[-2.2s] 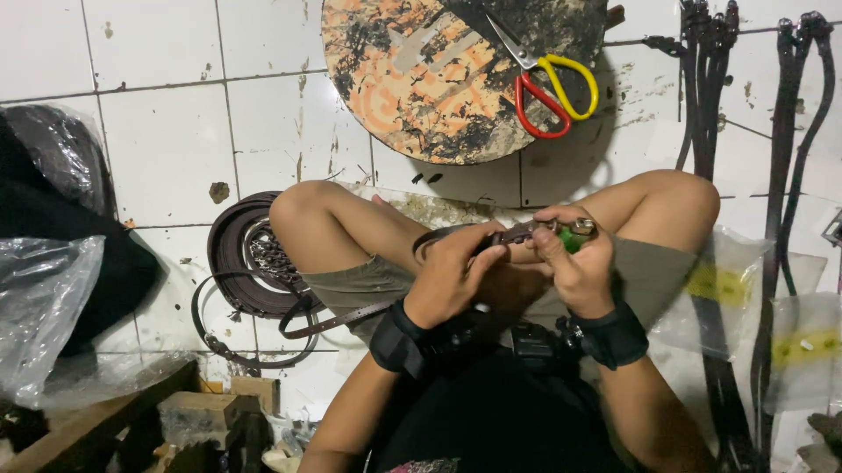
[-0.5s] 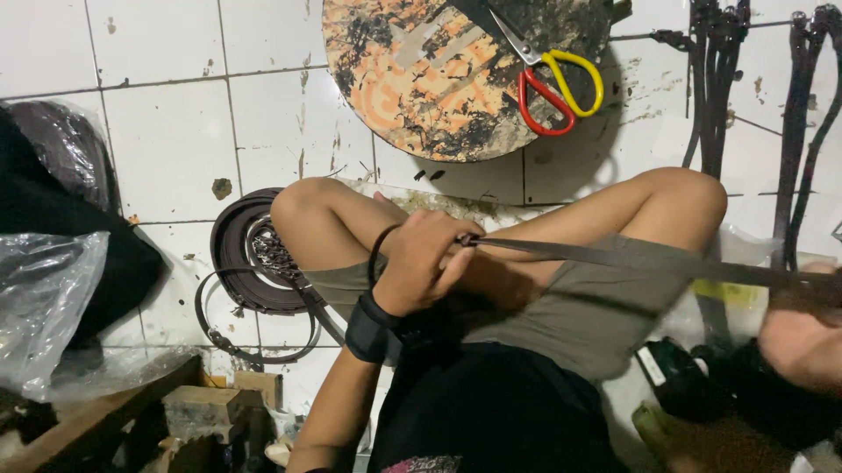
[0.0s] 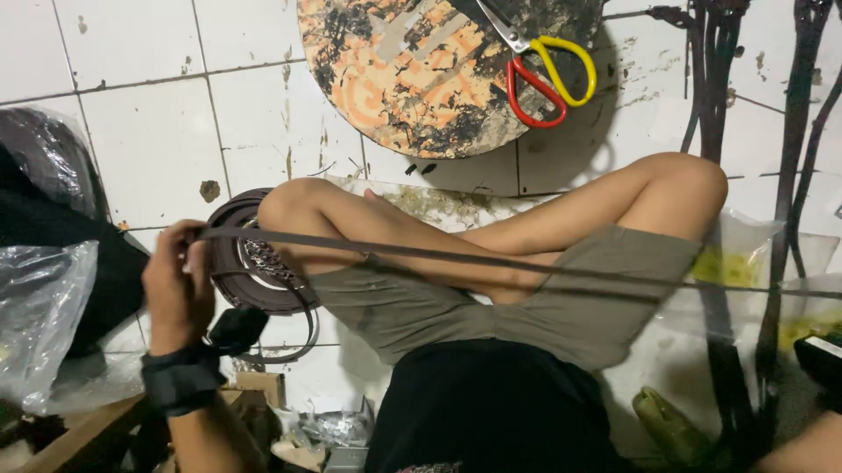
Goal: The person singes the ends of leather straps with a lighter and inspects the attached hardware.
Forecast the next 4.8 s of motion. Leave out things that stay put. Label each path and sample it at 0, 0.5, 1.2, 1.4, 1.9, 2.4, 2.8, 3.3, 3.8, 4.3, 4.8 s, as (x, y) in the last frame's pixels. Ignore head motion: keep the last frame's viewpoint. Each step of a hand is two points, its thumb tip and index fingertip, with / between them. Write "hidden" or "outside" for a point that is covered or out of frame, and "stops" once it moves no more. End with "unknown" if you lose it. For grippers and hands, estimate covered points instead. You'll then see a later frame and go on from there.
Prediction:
green lighter: hidden hidden hidden (533, 247) (535, 232) (514, 259) (513, 267) (513, 266) stops
long brown leather strap: (507, 264) (496, 198) (488, 203) (486, 204) (480, 204) (471, 209) stops
left hand: (201, 241)/(199, 229) (234, 244)/(229, 226) (492, 256)/(494, 228) (490, 260)/(493, 229) (497, 270)/(495, 239) (495, 279)/(492, 255) (498, 283)/(491, 258) (503, 286)/(489, 262) (498, 287)/(486, 259) stops

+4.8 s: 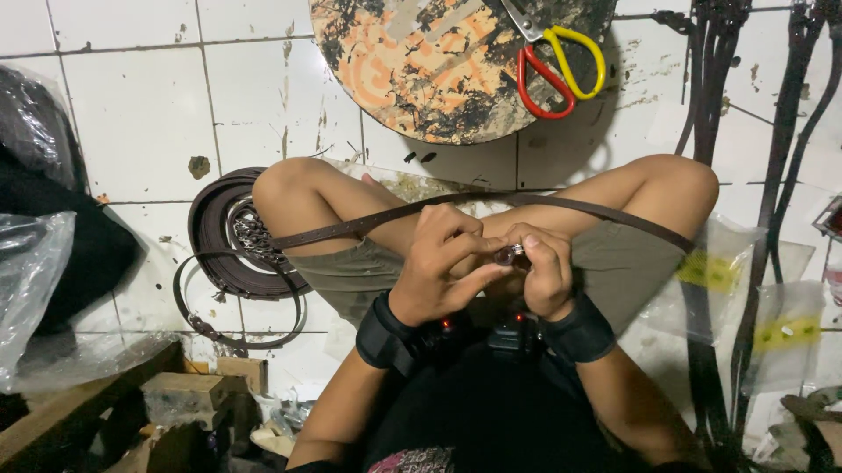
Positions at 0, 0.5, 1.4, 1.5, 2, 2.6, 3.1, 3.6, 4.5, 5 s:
green lighter: (520, 254) (516, 174) (475, 68) stops
long brown leather strap: (487, 197) (455, 200) (385, 239) (390, 219) (506, 185) (573, 176) (570, 174) (565, 175) (588, 184) (409, 233)
left hand: (505, 274)/(498, 245) (429, 242)/(421, 221) (266, 275)/(273, 264) (264, 266)/(272, 254) (448, 261)/(452, 246) (475, 224)/(482, 210) (471, 221)/(476, 206) (461, 229)/(466, 211) (448, 236)/(447, 217) (143, 214)/(141, 220)
right hand: (534, 237)/(508, 253) (504, 181)/(508, 156) (329, 289)/(336, 290) (359, 297)/(366, 299) (465, 215)/(453, 222) (504, 234)/(489, 231) (497, 235)/(487, 226) (491, 236)/(479, 207) (466, 236)/(455, 229) (548, 255)/(543, 243)

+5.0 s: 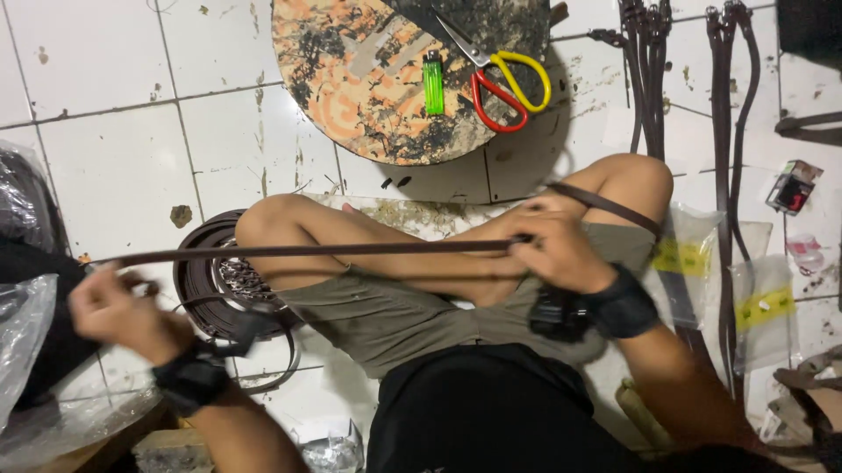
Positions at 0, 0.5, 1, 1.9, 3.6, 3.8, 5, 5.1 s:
long brown leather strap: (382, 248) (417, 236) (454, 212) (412, 178) outside hidden hidden hidden
brown leather strap with buckle: (263, 388) (263, 388) (263, 388) (263, 388) (263, 388) (263, 388) (158, 319) (140, 318)
left hand: (125, 266)/(123, 272) (484, 251)/(481, 232) (355, 227)/(352, 193) (507, 246)/(509, 226) outside outside (201, 333)/(186, 332) (171, 334)/(161, 329)
right hand: (513, 249)/(507, 239) (495, 254)/(497, 245) (567, 242)/(565, 233) (531, 242)/(532, 227) outside outside (350, 305)/(340, 291) (340, 323)/(313, 289)

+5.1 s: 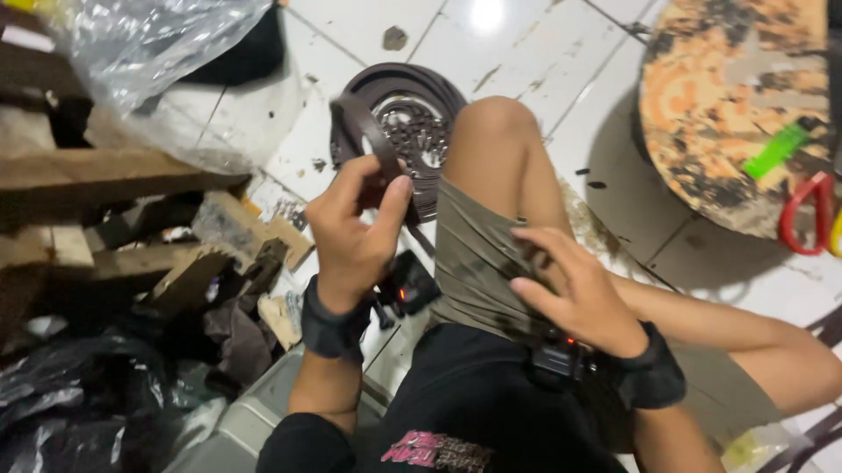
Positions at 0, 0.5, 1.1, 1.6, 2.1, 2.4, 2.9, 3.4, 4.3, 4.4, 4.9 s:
green lighter: (778, 148) (778, 148) (778, 148) (778, 148) (778, 148) (778, 148) (778, 148) (778, 148) (778, 148) (778, 148) (772, 130)
brown leather strap with buckle: (368, 131) (584, 223) (652, 269) (647, 258) (682, 313) (688, 316) (692, 304) (729, 332) (658, 272) (614, 269) (582, 270)
left hand: (403, 179)/(393, 164) (533, 130)/(531, 136) (674, 329)/(693, 300) (652, 250)/(635, 225) (692, 329)/(713, 304) (693, 326)/(719, 304) (611, 214)/(626, 195) (700, 329)/(718, 304) (510, 134)/(518, 108) (532, 137)/(556, 103) (621, 217)/(615, 201)
right hand: (518, 285)/(517, 234) (653, 334)/(669, 321) (662, 344)/(683, 314) (687, 324)/(710, 300) (704, 342)/(724, 319) (718, 348)/(737, 329) (818, 389)/(820, 379) (778, 360)/outside (776, 242)/(812, 214) (764, 184)/(807, 147) (741, 158)/(760, 149)

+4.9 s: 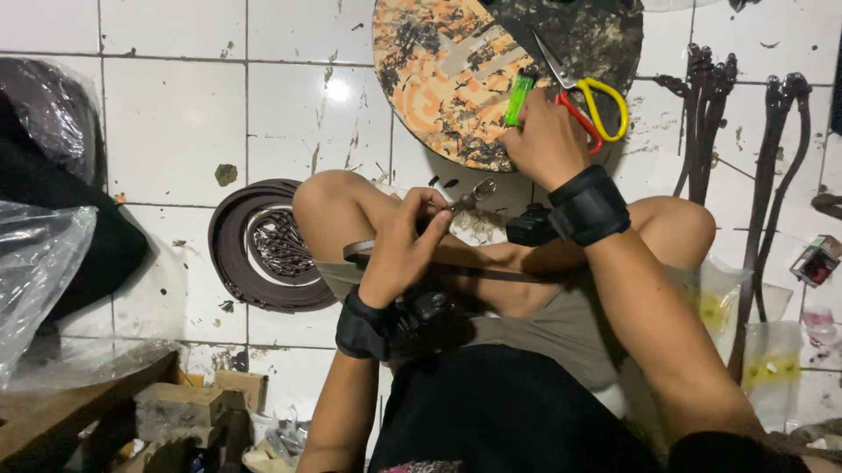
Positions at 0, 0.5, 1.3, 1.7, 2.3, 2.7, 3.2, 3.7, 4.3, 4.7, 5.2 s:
green lighter: (520, 99) (522, 131) (535, 250) (527, 249) (528, 249) (529, 250) (530, 251) (533, 240) (566, 228) (526, 253) (523, 251)
brown leather strap with buckle: (447, 267) (457, 264) (507, 269) (513, 270) (513, 270) (513, 271) (511, 270) (509, 254) (519, 247) (513, 255) (516, 255)
left hand: (447, 215)/(440, 205) (448, 217)/(452, 210) (504, 233)/(505, 231) (514, 236)/(511, 232) (512, 240)/(509, 234) (513, 241)/(508, 235) (508, 241)/(506, 238) (497, 241)/(505, 250) (514, 243)/(515, 256) (504, 235)/(507, 234) (507, 238)/(512, 232)
right hand: (516, 126)/(526, 112) (522, 144)/(530, 128) (539, 224)/(528, 254) (540, 227)/(523, 249) (541, 228)/(522, 251) (541, 228)/(522, 251) (540, 231)/(522, 254) (518, 247)/(513, 236) (552, 223)/(544, 218) (534, 235)/(518, 255) (536, 234)/(522, 252)

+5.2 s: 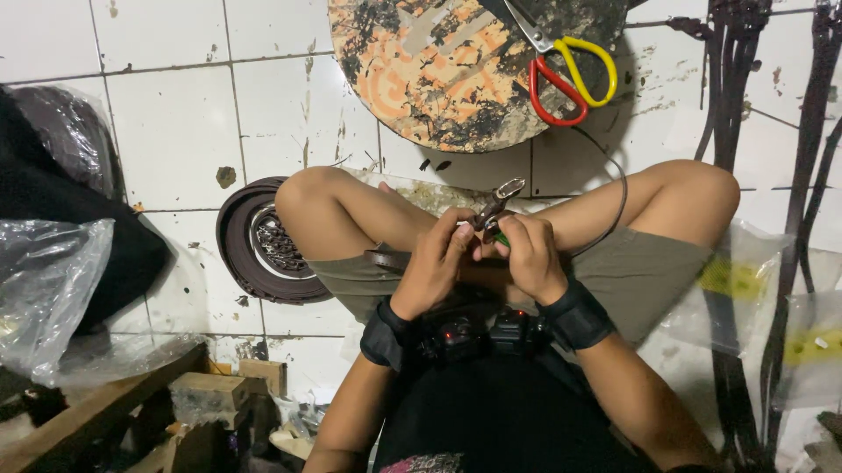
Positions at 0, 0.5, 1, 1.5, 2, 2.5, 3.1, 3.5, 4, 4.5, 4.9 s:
green lighter: (499, 235) (496, 238) (496, 235) (506, 228) (523, 217) (519, 220) (488, 235) (488, 235) (487, 234) (492, 225) (525, 213)
brown leather strap with buckle: (482, 243) (481, 243) (480, 244) (473, 234) (475, 241) (476, 242) (468, 239) (469, 239) (469, 238) (465, 235) (484, 236)
left hand: (469, 226)/(478, 218) (470, 226)/(478, 220) (467, 224)/(476, 220) (460, 225)/(476, 238) (462, 229)/(483, 244) (466, 232)/(481, 256) (460, 225)/(464, 227) (464, 226)/(465, 230) (466, 228)/(466, 231) (455, 223)/(466, 235) (471, 235)/(480, 228)
right hand: (507, 217)/(497, 237) (504, 221)/(487, 240) (503, 220)/(496, 238) (482, 225)/(483, 227) (499, 221)/(494, 219) (496, 222)/(495, 229) (497, 219)/(498, 245) (496, 217)/(496, 239) (495, 221)/(490, 232) (472, 232)/(472, 228) (516, 229)/(511, 190)

